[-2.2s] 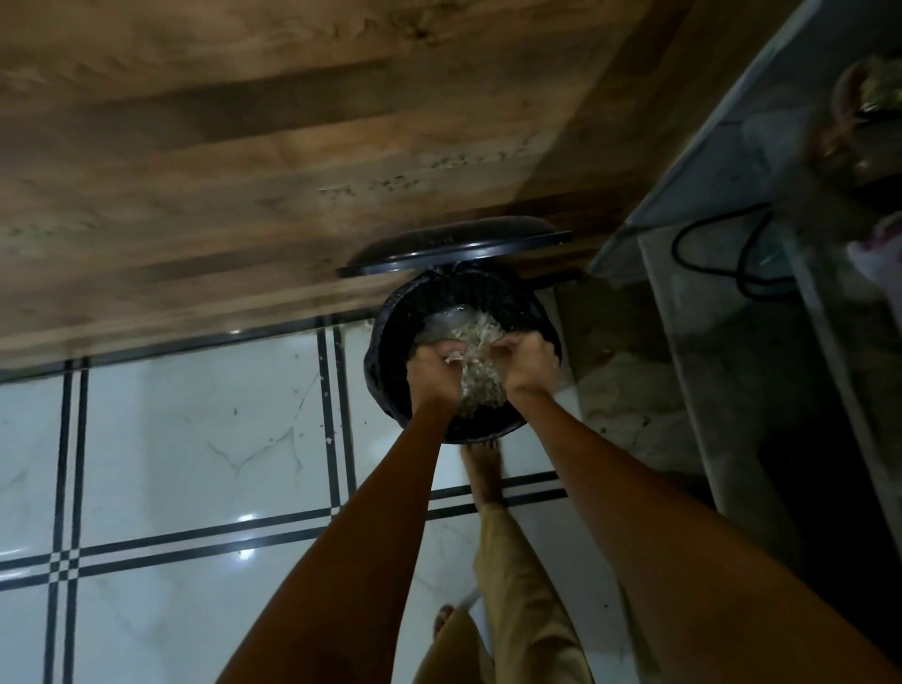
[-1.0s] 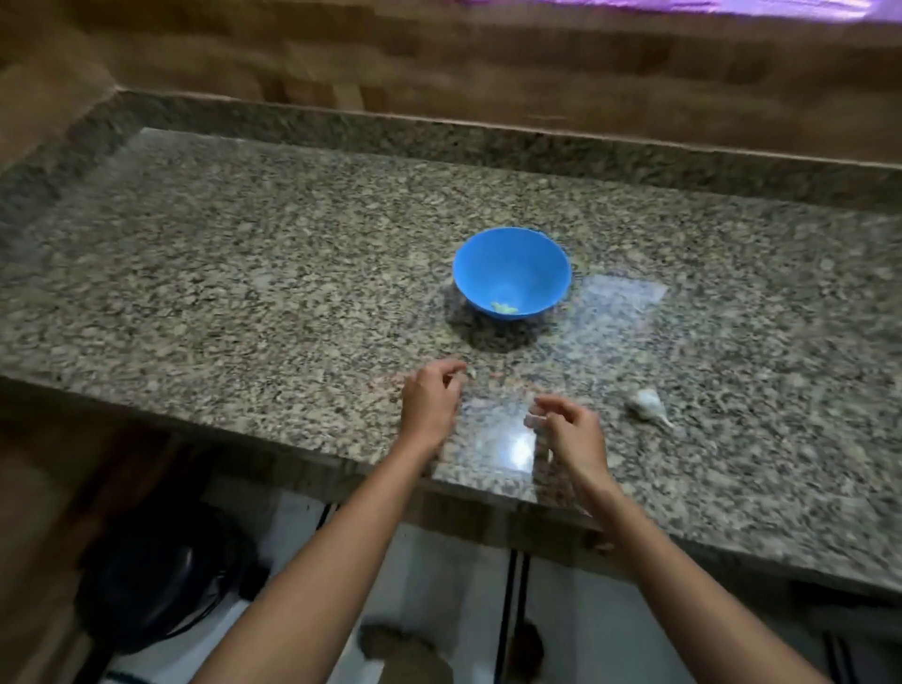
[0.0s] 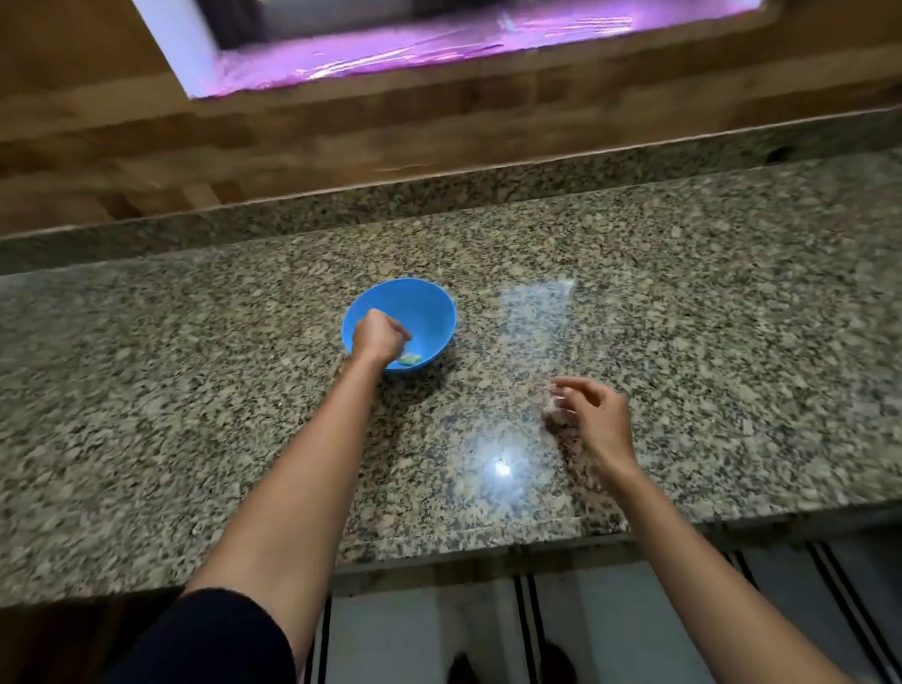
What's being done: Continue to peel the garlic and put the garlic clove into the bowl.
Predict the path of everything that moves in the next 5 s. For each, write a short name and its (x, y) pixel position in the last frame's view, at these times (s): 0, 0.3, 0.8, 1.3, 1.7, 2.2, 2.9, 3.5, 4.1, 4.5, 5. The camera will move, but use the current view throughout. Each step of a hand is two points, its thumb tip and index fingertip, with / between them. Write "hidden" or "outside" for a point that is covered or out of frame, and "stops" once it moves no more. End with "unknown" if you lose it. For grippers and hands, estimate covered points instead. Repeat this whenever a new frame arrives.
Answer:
white garlic bulb: (555, 410) (555, 410) (530, 427) (502, 451) (535, 428) (559, 451) stops
garlic clove: hidden hidden hidden hidden (438, 428) (463, 454) (468, 461) (473, 449) stops
left hand: (391, 347)/(405, 345) (520, 392)/(516, 372) (527, 432)/(530, 408) (515, 431)/(514, 419) (440, 429)/(441, 424) (464, 453)/(461, 450) (465, 451)/(463, 452) (470, 453)/(476, 454) (462, 435)/(466, 434) (461, 440)/(468, 428) (467, 430)/(465, 416)
right hand: (566, 388)/(554, 378) (601, 401)/(596, 387) (536, 409)/(516, 409) (510, 418)/(500, 418) (517, 430)/(530, 413) (475, 472)/(474, 438) (485, 464)/(491, 422) (474, 453)/(469, 439) (470, 442)/(463, 438) (477, 450)/(469, 451) (486, 452)/(476, 462)

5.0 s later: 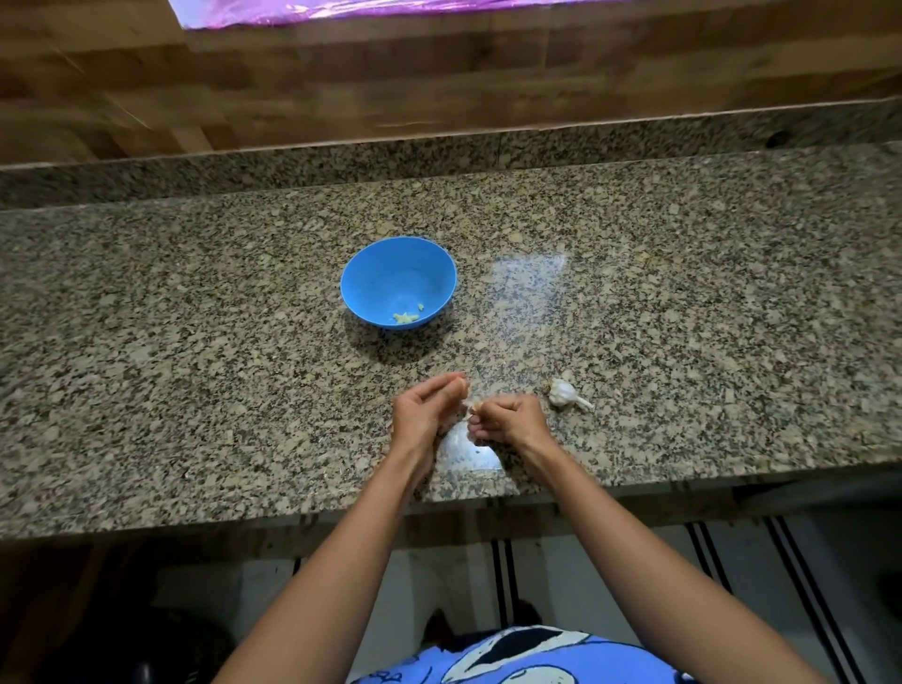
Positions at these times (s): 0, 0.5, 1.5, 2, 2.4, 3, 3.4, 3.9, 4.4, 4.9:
garlic clove: (467, 399) (454, 392) (460, 393) (464, 394) (459, 393) (416, 400) stops
papery garlic skins: hidden hidden hidden hidden hidden (476, 404) (519, 414) (501, 423) (556, 428) (526, 422)
left hand: (464, 387)/(462, 374) (454, 394)/(456, 381) (461, 396)/(466, 384) (463, 394)/(457, 384) (452, 399)/(452, 384) (418, 397)/(411, 382) (480, 432)/(494, 404) (495, 417)/(496, 374) (531, 382)/(527, 347) (443, 477)/(459, 452)
right hand: (480, 410)/(471, 418) (470, 393)/(470, 385) (460, 395)/(455, 392) (459, 397)/(458, 400) (466, 398)/(457, 404) (480, 398)/(480, 400) (527, 407)/(518, 406) (492, 414)/(485, 411) (556, 420)/(552, 416) (528, 413)/(519, 411)

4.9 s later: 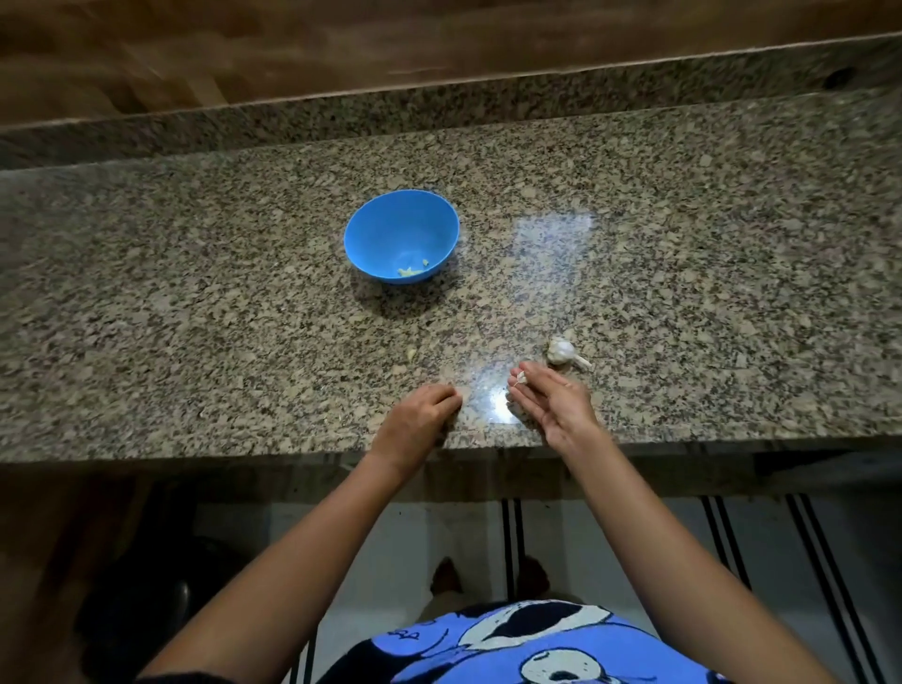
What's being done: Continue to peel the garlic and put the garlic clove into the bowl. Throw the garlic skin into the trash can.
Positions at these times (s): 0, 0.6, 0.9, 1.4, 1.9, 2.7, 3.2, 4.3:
papery garlic skins: (520, 378) (512, 389) (480, 388) (67, 562) (79, 644) (145, 612) hidden hidden
left hand: (439, 429)/(455, 405) (433, 432)/(452, 397) (441, 383)/(446, 374) (37, 613)/(22, 613) outside (131, 646)/(112, 640) (124, 630)/(129, 623) (406, 359)/(396, 342)
right hand: (522, 369)/(515, 367) (513, 381)/(506, 379) (479, 379)/(475, 378) (62, 553)/(51, 558) (74, 640)/(75, 642) (144, 584)/(150, 595) (135, 610)/(146, 601) (502, 362)/(496, 355)

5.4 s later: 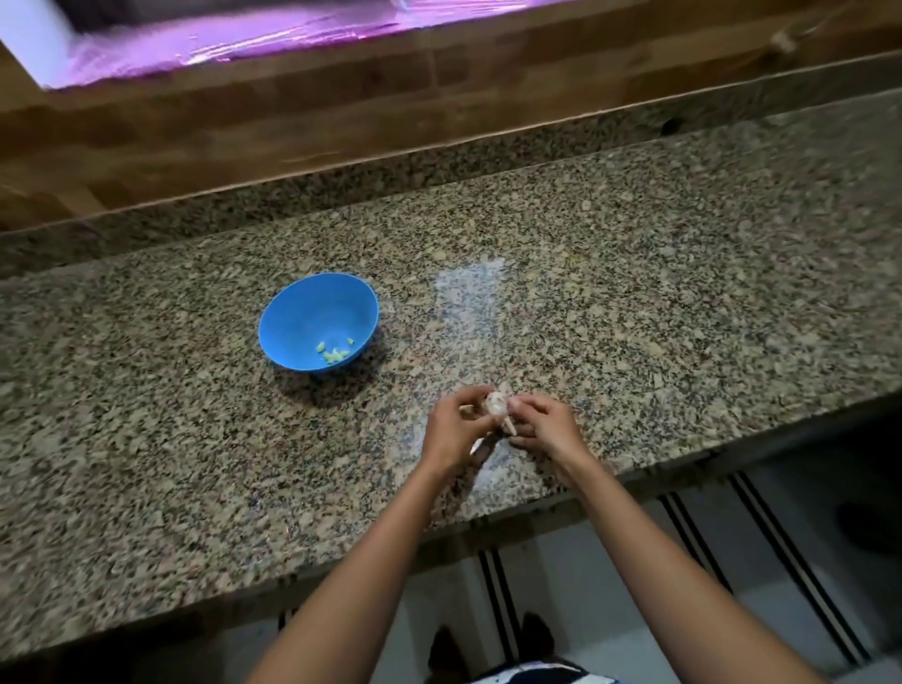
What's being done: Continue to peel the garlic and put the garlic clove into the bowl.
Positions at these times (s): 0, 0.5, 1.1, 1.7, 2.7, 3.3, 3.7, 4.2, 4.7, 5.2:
white garlic bulb: (498, 406) (450, 405) (449, 412) (450, 403) (481, 393) stops
garlic clove: hidden hidden hidden (417, 410) (410, 452) (415, 426) (407, 425) (409, 431) (391, 430) (387, 429)
left hand: (503, 422)/(494, 392) (440, 411)/(432, 391) (443, 414)/(441, 410) (414, 409)/(415, 402) (408, 450)/(405, 452) (411, 435)/(415, 428) (401, 426)/(404, 418) (405, 431)/(409, 413) (387, 438)/(391, 422) (390, 437)/(387, 424)
right hand: (510, 404)/(503, 401) (451, 407)/(449, 393) (444, 414)/(447, 398) (451, 407)/(450, 384) (441, 433)/(437, 439) (418, 432)/(408, 416) (415, 427)/(412, 418) (411, 432)/(403, 431) (423, 422)/(416, 438) (393, 429)/(394, 419)

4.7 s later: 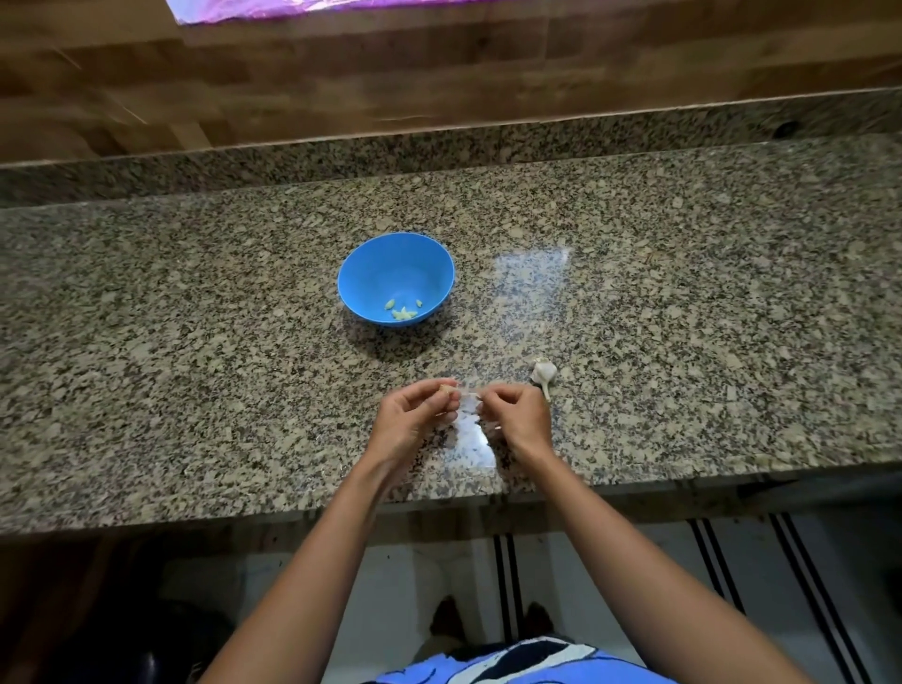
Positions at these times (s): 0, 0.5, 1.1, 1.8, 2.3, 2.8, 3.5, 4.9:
garlic clove: (454, 392) (448, 391) (452, 396) (451, 398) (456, 393) (464, 394) (403, 397) hidden
papery garlic skins: hidden hidden hidden hidden hidden hidden (496, 416) (416, 433)
left hand: (450, 399)/(455, 385) (451, 399)/(450, 386) (453, 401)/(450, 392) (449, 402)/(453, 391) (454, 391)/(451, 377) (467, 398)/(461, 384) (403, 393)/(403, 387) (394, 430)/(373, 392)
right hand: (483, 391)/(474, 405) (455, 392)/(456, 383) (449, 395)/(451, 389) (450, 402)/(450, 399) (457, 401)/(452, 398) (463, 394)/(461, 396) (495, 406)/(494, 410) (415, 432)/(413, 427)

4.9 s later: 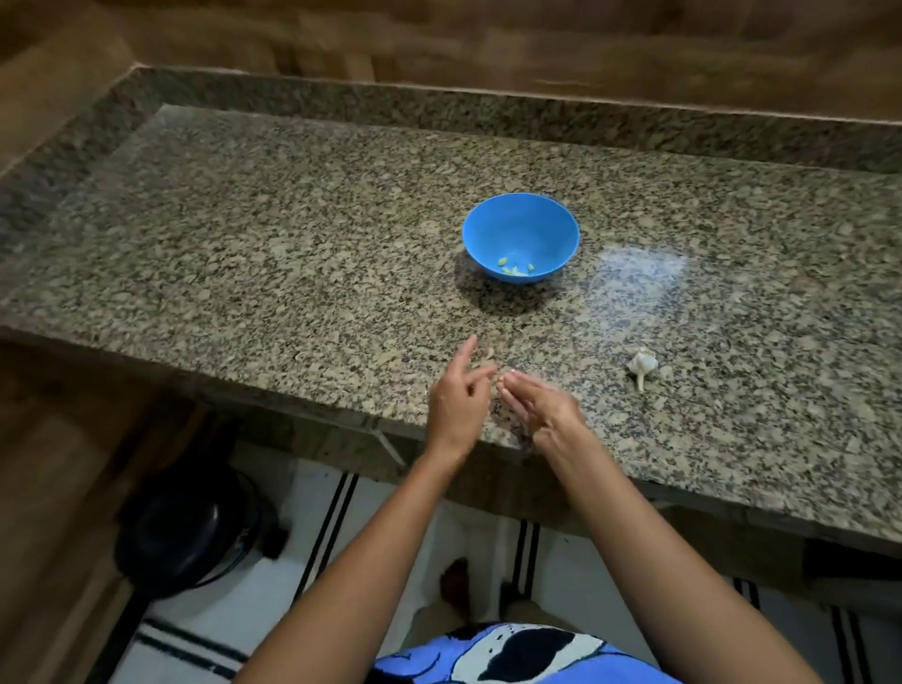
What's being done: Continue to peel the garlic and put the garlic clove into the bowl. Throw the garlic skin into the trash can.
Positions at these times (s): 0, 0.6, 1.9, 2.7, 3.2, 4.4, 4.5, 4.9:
white garlic bulb: (643, 364) (643, 364) (643, 364) (643, 364) (643, 364) (643, 364) (638, 365) (615, 358)
papery garlic skins: (503, 382) (494, 394) (106, 553) (161, 527) hidden hidden hidden hidden
left hand: (484, 372)/(473, 333) (421, 389)/(431, 389) (48, 585)/(60, 579) (140, 561)/(145, 556) (154, 407)/(156, 396) (629, 330)/(627, 313) (644, 372)/(631, 350) (613, 366)/(612, 346)
right hand: (503, 381)/(501, 377) (491, 394)/(491, 391) (101, 554)/(111, 550) (153, 531)/(160, 527) (180, 418)/(163, 412) (655, 369)/(649, 360) (654, 371)/(644, 365) (617, 362)/(610, 356)

